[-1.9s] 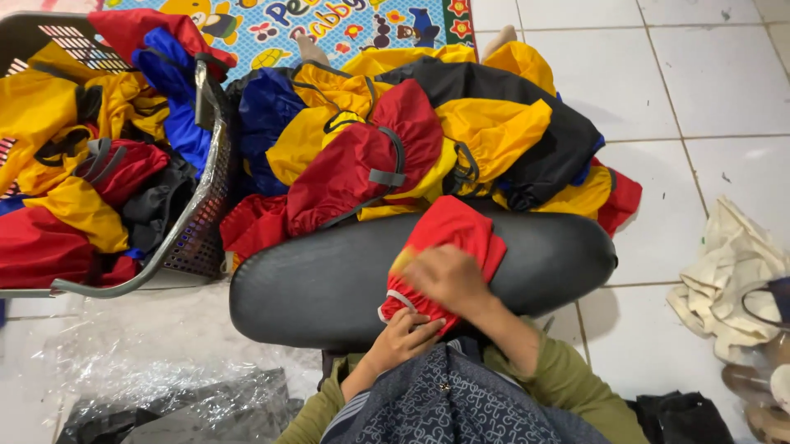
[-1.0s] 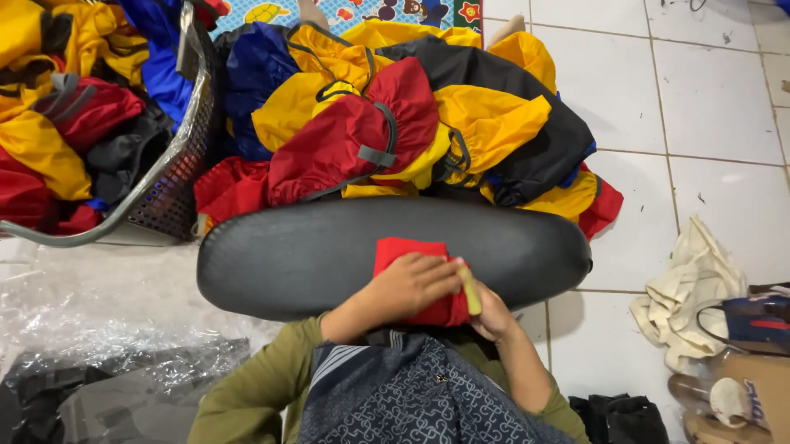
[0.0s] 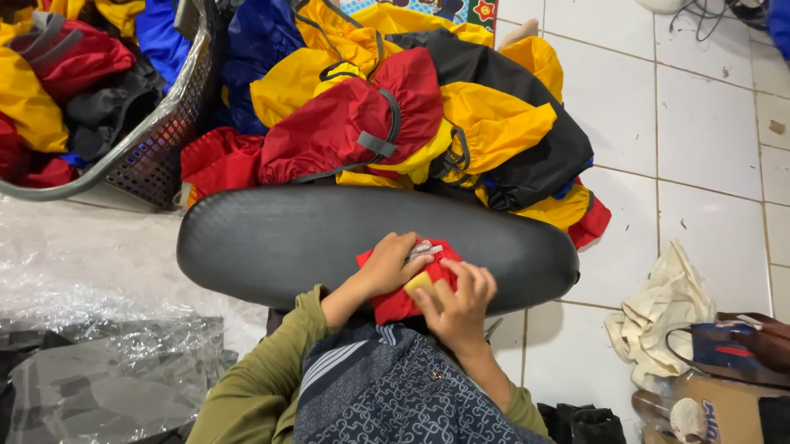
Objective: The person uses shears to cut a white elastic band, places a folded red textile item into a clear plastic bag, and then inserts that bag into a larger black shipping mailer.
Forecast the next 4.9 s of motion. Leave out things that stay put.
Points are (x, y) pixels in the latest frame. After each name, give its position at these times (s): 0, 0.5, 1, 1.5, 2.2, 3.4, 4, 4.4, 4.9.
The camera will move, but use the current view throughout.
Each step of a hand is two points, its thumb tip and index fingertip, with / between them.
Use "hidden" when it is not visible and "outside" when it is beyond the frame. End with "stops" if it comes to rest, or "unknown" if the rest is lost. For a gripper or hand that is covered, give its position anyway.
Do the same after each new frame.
red fabric cover: (407, 281) (414, 245) (379, 263) (364, 259) (374, 276) (374, 269) (492, 260) (488, 264) (374, 295)
small yellow sponge: (418, 285) (507, 270) (398, 224) (430, 236) hidden hidden hidden hidden hidden
clear plastic bag: hidden hidden hidden hidden hidden (143, 229) (338, 263) (332, 256) (329, 253)
left hand: (428, 262)/(419, 248) (410, 279)/(425, 257) (397, 300)/(405, 284) (374, 288)/(379, 267) (339, 342)/(346, 305) (102, 248)/(139, 246) (279, 235)/(257, 220) (383, 273)/(388, 253) (347, 286)/(355, 272)
right hand: (417, 288)/(437, 291) (528, 267)/(514, 264) (402, 224)/(414, 234) (443, 238)/(453, 238) (398, 289)/(384, 280) (399, 287)/(400, 282) (493, 302)/(492, 289) (494, 300)/(500, 273) (400, 316)/(387, 301)

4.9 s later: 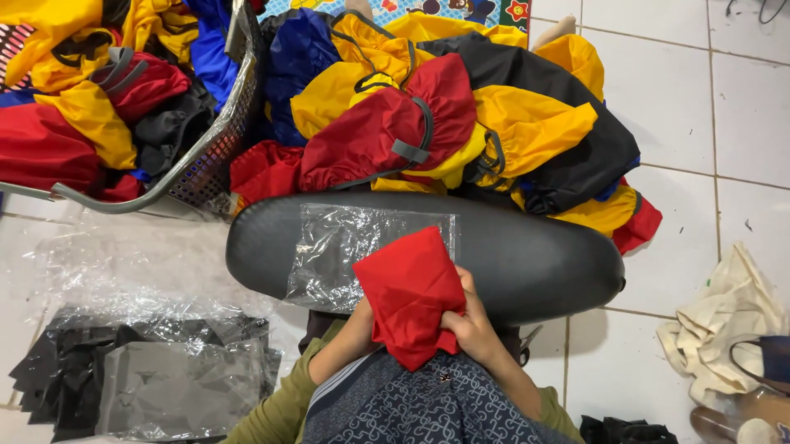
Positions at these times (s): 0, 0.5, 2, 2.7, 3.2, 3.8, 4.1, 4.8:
red fabric cover: (411, 296) (409, 306) (495, 266) (462, 288) (452, 327) (453, 295) (452, 290) (372, 249)
clear plastic bag: (368, 255) (368, 255) (341, 242) (368, 239) (380, 256) (386, 262) stops
left hand: (386, 287)/(393, 273) (378, 289)/(372, 281) (396, 251)/(405, 228) (433, 272)/(435, 235) (453, 304)/(459, 255) (455, 313)/(462, 270) (462, 318)/(466, 273) (441, 326)/(452, 285)
right hand: (438, 317)/(424, 302) (417, 327)/(418, 296) (488, 280)/(525, 255) (457, 303)/(483, 262) (443, 312)/(450, 260) (486, 305)/(469, 275) (486, 314)/(495, 299) (494, 263)/(428, 259)

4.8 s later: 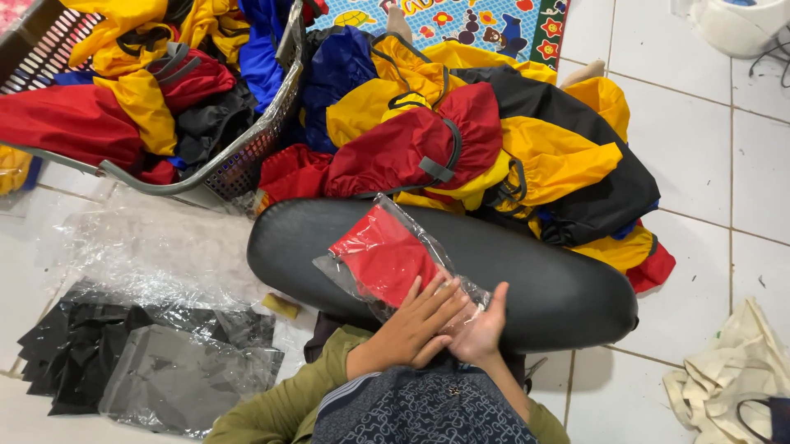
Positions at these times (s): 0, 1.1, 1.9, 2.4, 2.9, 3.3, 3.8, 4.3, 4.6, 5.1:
red fabric cover: (388, 257) (428, 302) (465, 290) (471, 293) (468, 295) (465, 292) (460, 292) (468, 315) (469, 315) (480, 279)
clear plastic bag: (401, 268) (455, 266) (468, 266) (470, 269) (469, 269) (467, 270) (461, 273) (464, 285) (464, 291) (474, 275)
left hand: (450, 338)/(464, 299) (410, 218)/(422, 223) (480, 323)/(487, 274) (477, 317)/(484, 271) (473, 307)/(481, 269) (471, 305)/(479, 265) (457, 341)/(474, 335) (457, 332)/(463, 328) (459, 317)/(473, 299) (493, 266)/(501, 231)
right hand: (506, 283)/(441, 272) (474, 309)/(538, 243) (454, 306)/(457, 264) (456, 301)/(461, 262) (457, 297)/(459, 262) (455, 295)/(459, 259) (453, 289)/(460, 258) (507, 297)/(476, 280) (475, 365)/(486, 314) (495, 306)/(516, 276)

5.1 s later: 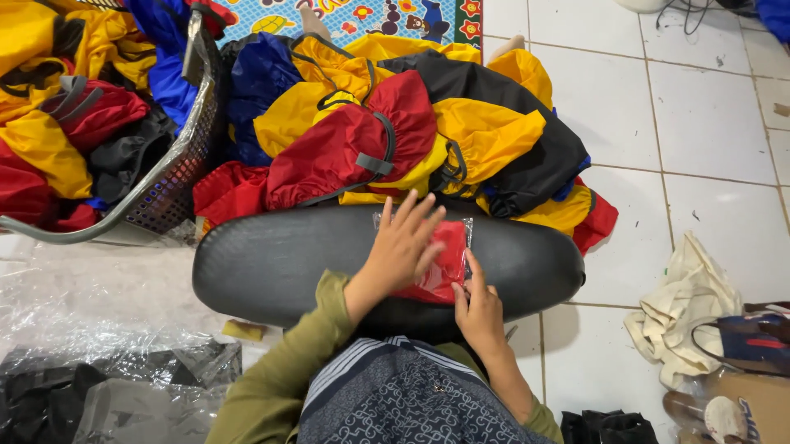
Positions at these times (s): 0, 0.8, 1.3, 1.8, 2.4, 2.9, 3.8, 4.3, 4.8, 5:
red fabric cover: (434, 261) (429, 247) (432, 248) (434, 272) (421, 278) stops
clear plastic bag: (428, 259) (426, 248) (428, 249) (433, 270) (421, 276) stops
black shipping mailer: hidden hidden hidden hidden hidden hidden (103, 420) (95, 408) (186, 218) (285, 225)
stack of clear plastic sleeves: (148, 413) (148, 413) (148, 413) (148, 413) (157, 437) (170, 426) (216, 390) stops
left hand: (443, 246)/(445, 211) (436, 274)/(437, 243) (439, 273)/(440, 239) (418, 290)/(409, 253) (185, 396)/(163, 406) (165, 390)/(148, 383) (186, 391)/(139, 420) (101, 433)/(86, 435) (163, 265)/(116, 248) (270, 249)/(243, 220)
right hand: (454, 285)/(469, 252) (418, 265)/(436, 230) (423, 261)/(476, 227) (435, 262)/(485, 226) (430, 276)/(460, 232) (434, 278)/(463, 234) (430, 279)/(460, 237) (431, 278)/(459, 237) (437, 276)/(463, 238) (442, 272)/(465, 241)

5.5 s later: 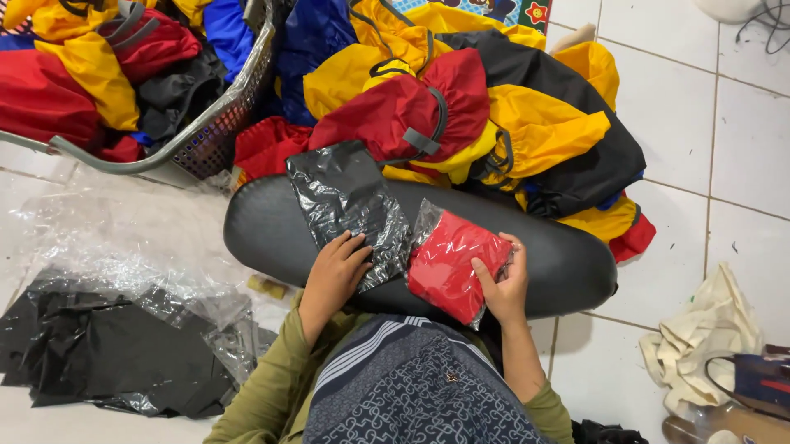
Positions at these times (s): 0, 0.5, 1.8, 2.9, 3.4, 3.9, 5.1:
red fabric cover: (457, 265) (512, 283) (430, 308) (434, 326) (432, 286) (436, 264) hidden
clear plastic bag: (457, 264) (512, 280) (430, 308) (434, 326) (432, 286) (434, 265) hidden
black shipping mailer: (349, 212) (363, 221) (376, 226) (421, 235) (410, 217) (429, 217) (385, 220)
left hand: (371, 263)/(372, 248) (383, 249)/(380, 248) (428, 278)/(459, 260) (423, 286)/(424, 280) (425, 243)/(425, 255) (439, 288)/(421, 244) (383, 281)/(393, 283)
right hand: (475, 260)/(502, 236) (530, 278)/(587, 267) (442, 268)/(432, 261) (467, 302)/(466, 287) (442, 295)/(427, 279) (433, 289)/(444, 244) (385, 259)/(377, 252)

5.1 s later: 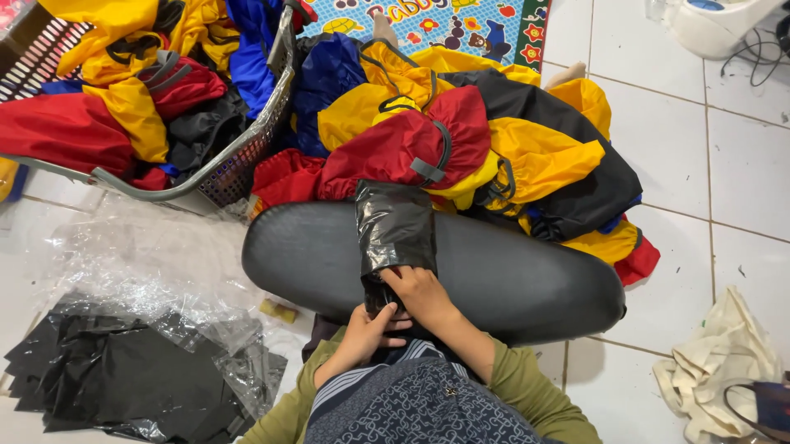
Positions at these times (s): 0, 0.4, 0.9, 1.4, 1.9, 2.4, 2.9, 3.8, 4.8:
black shipping mailer: (396, 244) (392, 258) (387, 267) (387, 277) (387, 277) (387, 278) (389, 276) (419, 288) (418, 273)
left hand: (395, 303)/(404, 306) (394, 329)/(391, 351) (373, 367)/(352, 360) (388, 238)/(386, 205) (392, 253)/(391, 219) (391, 249)/(390, 218) (330, 313)/(364, 284) (379, 322)/(387, 322) (431, 304)/(432, 266)
right hand: (396, 283)/(388, 275) (395, 324)/(373, 294) (380, 335)/(372, 318) (385, 235)/(390, 202) (384, 259)/(391, 224) (385, 253)/(391, 222) (451, 311)/(419, 284) (477, 311)/(466, 308) (424, 298)/(434, 264)

